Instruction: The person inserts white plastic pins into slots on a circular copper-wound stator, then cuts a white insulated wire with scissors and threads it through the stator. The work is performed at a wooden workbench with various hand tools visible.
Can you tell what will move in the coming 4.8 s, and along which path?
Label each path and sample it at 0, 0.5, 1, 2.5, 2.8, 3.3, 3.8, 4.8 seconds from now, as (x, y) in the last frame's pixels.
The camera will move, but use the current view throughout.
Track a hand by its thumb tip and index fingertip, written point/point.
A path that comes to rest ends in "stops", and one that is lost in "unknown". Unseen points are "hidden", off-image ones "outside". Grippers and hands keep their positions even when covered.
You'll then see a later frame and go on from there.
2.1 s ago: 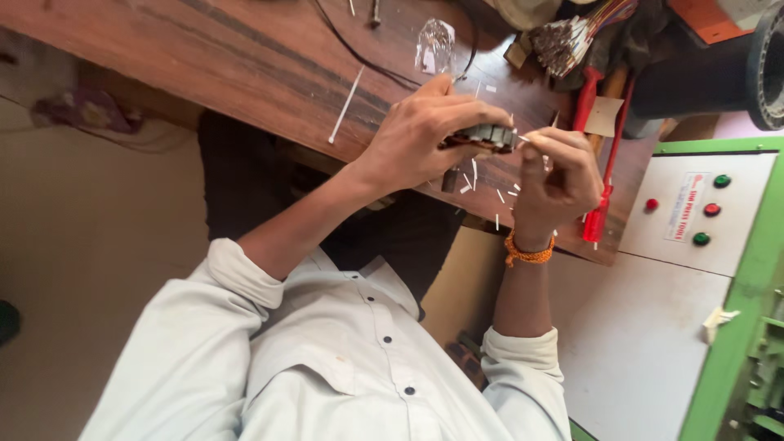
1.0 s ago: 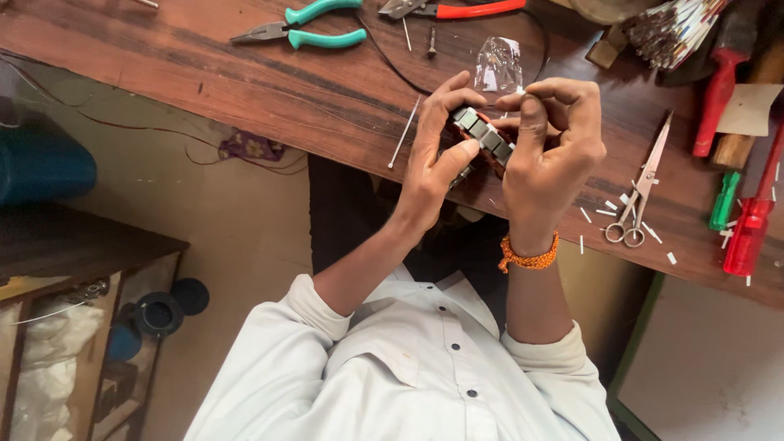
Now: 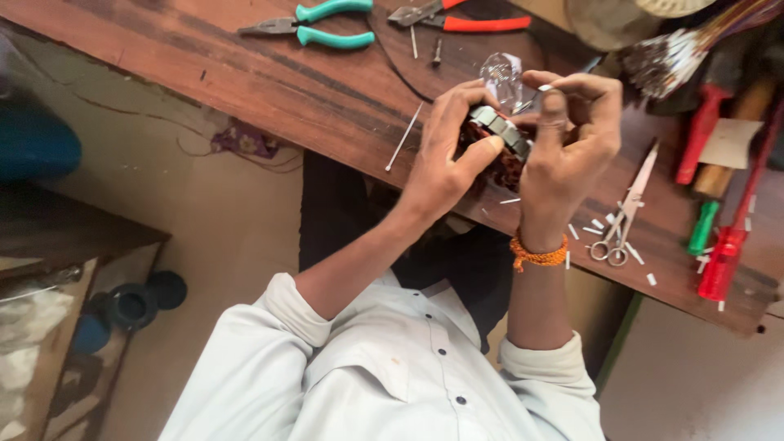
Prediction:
copper-wound stator: (497, 140) (515, 142) (529, 144) (550, 136) (549, 137) (544, 138) (545, 139) (530, 140)
small white plastic pin: (544, 88) (590, 142) (562, 146) (592, 138) (586, 138) (578, 138) (570, 138) (558, 141)
left hand: (499, 142)/(494, 99) (519, 159)/(523, 112) (532, 158)/(551, 112) (559, 154)/(571, 106) (562, 154)/(576, 105) (559, 153)/(570, 106) (550, 155)/(564, 109) (539, 159)/(557, 112)
right hand: (556, 88)/(559, 89) (595, 140)/(601, 140) (562, 146)/(573, 148) (590, 136)/(606, 145) (585, 136)/(599, 145) (579, 133)/(587, 143) (575, 138)/(570, 138) (563, 141)/(567, 139)

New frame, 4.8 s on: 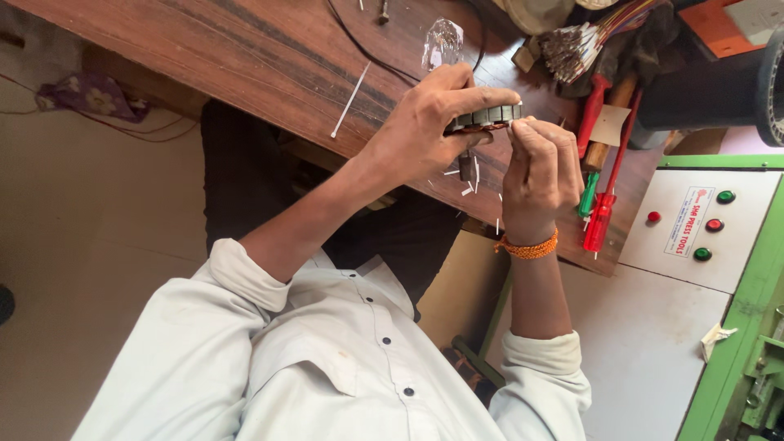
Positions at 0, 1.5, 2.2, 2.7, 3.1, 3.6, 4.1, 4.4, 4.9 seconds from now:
copper-wound stator: (485, 120) (449, 132) (469, 107) (481, 124) (481, 123) (450, 121) (406, 96) (419, 122) (447, 134)
left hand: (491, 139)/(515, 95) (451, 130)/(449, 103) (114, 46)/(90, 11) outside outside (51, 61)/(37, 37) (374, 108)/(390, 61) (416, 137)/(440, 98) (437, 152)/(452, 107)
right hand: (514, 123)/(521, 122) (472, 133)/(473, 112) (525, 128)/(525, 121) (531, 130)/(517, 125) (532, 136)/(516, 129) (469, 145)/(488, 114) (409, 128)/(440, 96) (420, 138)/(444, 107) (442, 148)/(467, 119)

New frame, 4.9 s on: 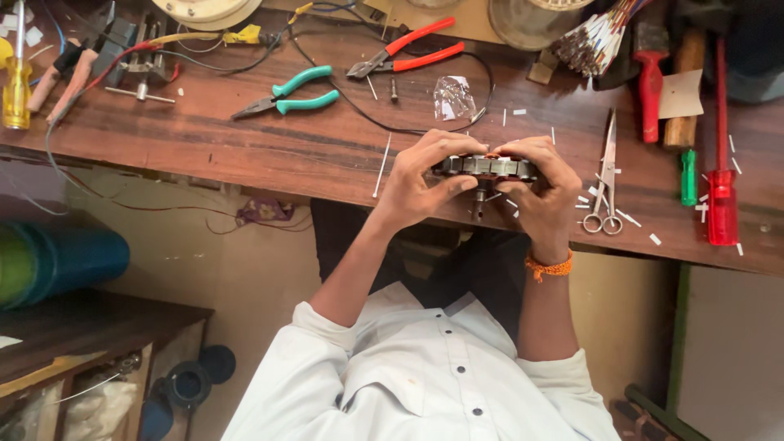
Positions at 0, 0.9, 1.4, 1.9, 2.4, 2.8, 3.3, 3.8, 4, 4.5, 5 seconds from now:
copper-wound stator: (486, 168) (469, 162) (465, 171) (474, 182) (485, 171) (479, 165) (483, 175) (484, 173) (489, 178) (487, 181) (493, 186)
left hand: (477, 187)/(478, 145) (459, 178)/(454, 145) (456, 187)/(449, 152) (475, 202)/(475, 153) (481, 190)/(482, 149) (473, 184)/(464, 152) (490, 194)/(489, 153) (479, 182)/(474, 153) (483, 195)/(480, 156) (491, 196)/(477, 166) (498, 203)/(493, 168)
right hand: (489, 181)/(506, 148) (484, 175)/(492, 145) (468, 186)/(484, 153) (474, 194)/(489, 160) (485, 188)/(499, 155) (482, 177)/(503, 138) (486, 193)/(506, 139) (490, 193)/(508, 151) (490, 190)/(509, 167) (486, 189)/(507, 160) (491, 188)/(511, 170)

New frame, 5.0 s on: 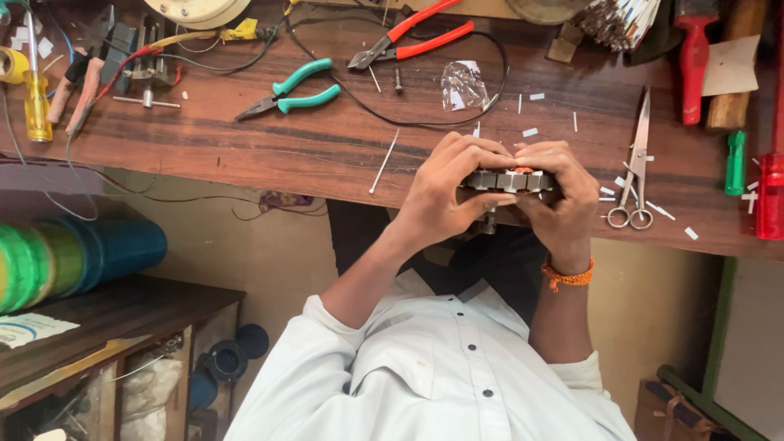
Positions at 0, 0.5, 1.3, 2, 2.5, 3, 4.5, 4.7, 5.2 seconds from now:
left hand: (511, 201)/(504, 164) (498, 196)/(498, 154) (508, 196)/(505, 155) (505, 198)/(499, 166) (503, 199)/(499, 155) (500, 190)/(493, 158) (502, 190)/(496, 160) (491, 202)/(485, 166) (501, 195)/(494, 162)

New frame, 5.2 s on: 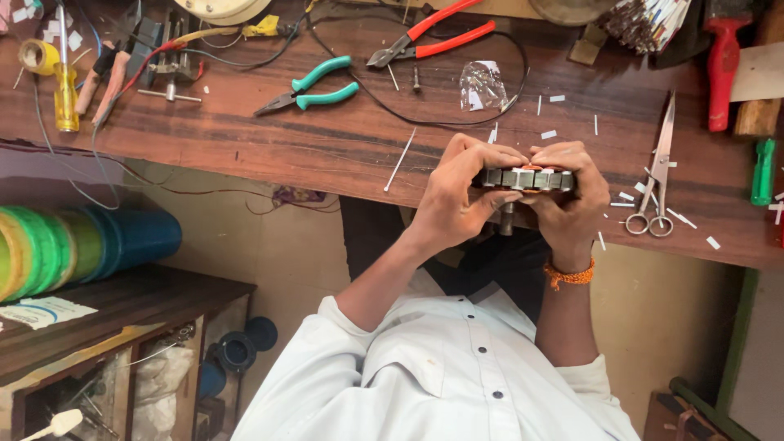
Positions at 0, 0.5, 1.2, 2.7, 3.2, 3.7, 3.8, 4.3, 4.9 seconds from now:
right hand: (509, 183)/(541, 159) (517, 181)/(547, 160) (512, 179)/(543, 157) (522, 183)/(548, 157) (526, 178)/(550, 159) (520, 178)/(548, 149) (521, 182)/(546, 149) (512, 185)/(535, 151) (521, 189)/(542, 168)

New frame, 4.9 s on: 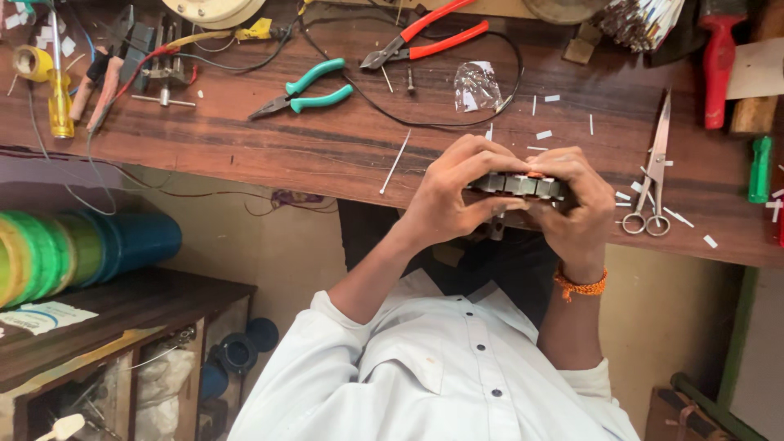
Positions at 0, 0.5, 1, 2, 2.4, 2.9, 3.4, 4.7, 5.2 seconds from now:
copper-wound stator: (517, 186) (501, 169) (511, 182) (492, 187) (497, 192) (497, 194) (496, 187) (496, 184) (488, 182)
left hand: (516, 204)/(516, 165) (500, 186)/(496, 151) (511, 198)/(503, 166) (495, 211)/(487, 173) (490, 216)/(496, 174) (498, 207)/(484, 180) (489, 207)/(485, 167) (497, 204)/(500, 165) (489, 192)/(485, 162)
right hand: (519, 189)/(539, 168) (515, 184)/(531, 150) (514, 192)/(535, 158) (496, 197)/(517, 166) (495, 199)/(516, 169) (488, 200)/(513, 159) (486, 195)/(507, 170) (493, 189)/(504, 167) (476, 202)/(495, 142)

